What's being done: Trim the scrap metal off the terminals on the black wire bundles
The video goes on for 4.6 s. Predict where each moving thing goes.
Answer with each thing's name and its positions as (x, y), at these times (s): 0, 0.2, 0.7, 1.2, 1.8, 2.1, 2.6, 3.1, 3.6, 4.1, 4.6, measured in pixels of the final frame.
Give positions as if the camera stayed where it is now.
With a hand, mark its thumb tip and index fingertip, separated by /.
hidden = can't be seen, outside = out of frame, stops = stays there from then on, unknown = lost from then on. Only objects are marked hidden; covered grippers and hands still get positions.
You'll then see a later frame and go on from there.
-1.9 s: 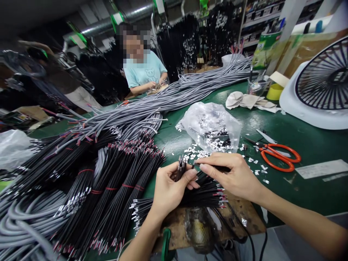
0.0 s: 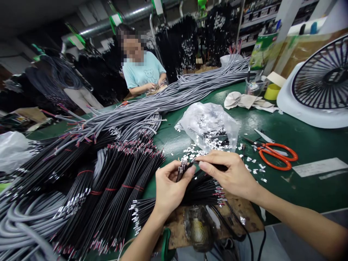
small dark metal snips: (213, 165) (213, 165) (216, 164) (219, 169) (219, 164) (218, 165) (218, 158) (213, 165) (214, 161) (218, 165) (217, 168)
left hand: (195, 168)/(191, 173) (196, 168)/(192, 168) (195, 168)/(196, 182) (198, 168)/(192, 178) (199, 170)/(195, 185) (200, 172)/(195, 178) (200, 172)/(204, 181) (195, 166)/(193, 169) (197, 167)/(197, 178) stops
right hand: (201, 164)/(193, 161) (201, 164)/(193, 161) (200, 167)/(197, 158) (206, 167)/(197, 165) (205, 166)/(199, 168) (204, 167)/(197, 167) (206, 158)/(202, 159) (201, 164)/(194, 158) (202, 164)/(197, 157) (205, 166)/(197, 164) (204, 167)/(198, 168)

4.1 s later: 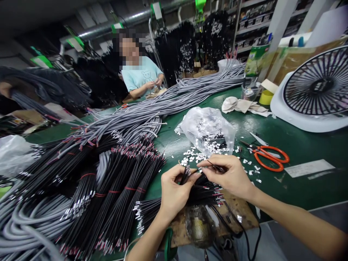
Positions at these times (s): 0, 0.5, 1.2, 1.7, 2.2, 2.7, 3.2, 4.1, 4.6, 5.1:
small bunch of black wires: (185, 176) (185, 175) (187, 175) (186, 175) (186, 178) (182, 169) (185, 173) (186, 175) (185, 175) (183, 172)
small dark metal snips: (216, 167) (215, 170) (215, 168) (216, 171) (216, 169) (213, 161) (211, 168) (215, 167) (215, 161) (210, 168)
left hand: (199, 173)/(197, 175) (199, 173)/(196, 177) (203, 177)/(195, 178) (201, 175)/(198, 175) (201, 176)/(201, 185) (195, 165)/(195, 164) (196, 171)/(190, 177) (201, 173)/(198, 178) (201, 174)/(203, 180) (196, 169)/(195, 172)
right hand: (204, 169)/(197, 167) (204, 170)/(198, 170) (204, 169)/(199, 172) (205, 171)/(198, 171) (204, 171)/(200, 175) (204, 163)/(199, 153) (201, 168)/(193, 164) (201, 170)/(196, 164) (205, 161)/(201, 162) (201, 168)/(193, 162)

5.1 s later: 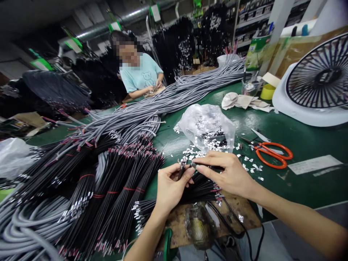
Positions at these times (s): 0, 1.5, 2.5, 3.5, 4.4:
small dark metal snips: (209, 167) (210, 167) (213, 169) (211, 166) (216, 169)
left hand: (195, 169)/(193, 172) (197, 171)/(197, 178) (195, 168)/(194, 182) (194, 167)/(191, 167) (199, 173)/(195, 172)
right hand: (199, 167)/(192, 161) (202, 167)/(199, 173) (202, 170)/(199, 173) (200, 166)/(191, 163) (203, 169)/(196, 168)

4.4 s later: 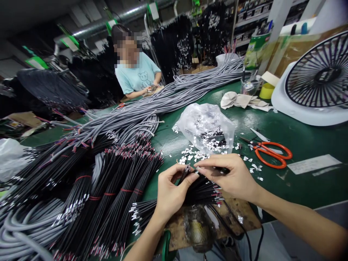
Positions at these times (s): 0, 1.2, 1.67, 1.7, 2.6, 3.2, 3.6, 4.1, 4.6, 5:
small dark metal snips: (215, 170) (212, 160) (212, 156) (211, 159) (206, 169) (211, 171) (209, 162) (221, 158) (202, 167) (215, 152)
left hand: (197, 174)/(194, 172) (196, 173)/(199, 176) (193, 169)/(188, 178) (194, 170)/(188, 178) (195, 173)/(183, 181) (200, 176)/(194, 179) (203, 180)/(196, 180) (200, 176)/(197, 190) (202, 177)/(198, 180) (194, 169)/(195, 171)
right hand: (202, 170)/(195, 168) (204, 160)/(199, 158) (201, 160)/(194, 149) (201, 160)/(193, 150) (197, 169)/(189, 167) (200, 172)/(193, 170) (196, 168)/(201, 176) (207, 155)/(208, 159) (205, 164)/(200, 165) (211, 149)/(205, 144)

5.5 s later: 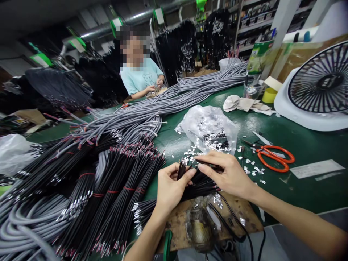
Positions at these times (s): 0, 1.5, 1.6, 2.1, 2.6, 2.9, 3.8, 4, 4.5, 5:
small dark metal snips: (210, 165) (217, 162) (218, 163) (214, 162) (213, 170) (214, 168) (217, 171) (218, 171) (225, 155) (212, 166)
left hand: (195, 170)/(191, 173) (202, 173)/(204, 180) (198, 169)/(201, 171) (196, 169)/(191, 178) (197, 172)/(188, 180) (197, 171)/(195, 180) (199, 169)/(196, 179) (198, 169)/(197, 184) (203, 170)/(201, 185) (196, 168)/(193, 177)
right hand: (201, 165)/(194, 159) (207, 162)/(202, 164) (205, 162)/(201, 159) (204, 161)/(198, 155) (202, 168)/(195, 164) (203, 167)/(197, 166) (204, 170)/(197, 169) (206, 170)/(199, 171) (217, 155)/(208, 152) (201, 166)/(193, 161)

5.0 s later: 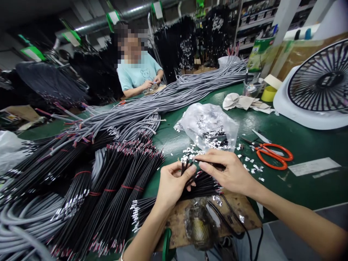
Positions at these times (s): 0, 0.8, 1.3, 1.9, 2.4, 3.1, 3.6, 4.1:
small dark metal snips: (212, 164) (216, 163) (219, 164) (213, 163) (214, 166) (219, 164) stops
left hand: (196, 166)/(193, 175) (199, 167)/(197, 177) (204, 171)/(199, 175) (199, 168)/(194, 169) (199, 168)/(194, 175) (204, 170)/(200, 173) (204, 171)/(198, 174) (205, 173)/(192, 179)
right hand: (201, 164)/(193, 158) (204, 163)/(197, 158) (204, 165)/(200, 169) (201, 163)/(193, 152) (203, 164)/(194, 160) (204, 166)/(199, 168) stops

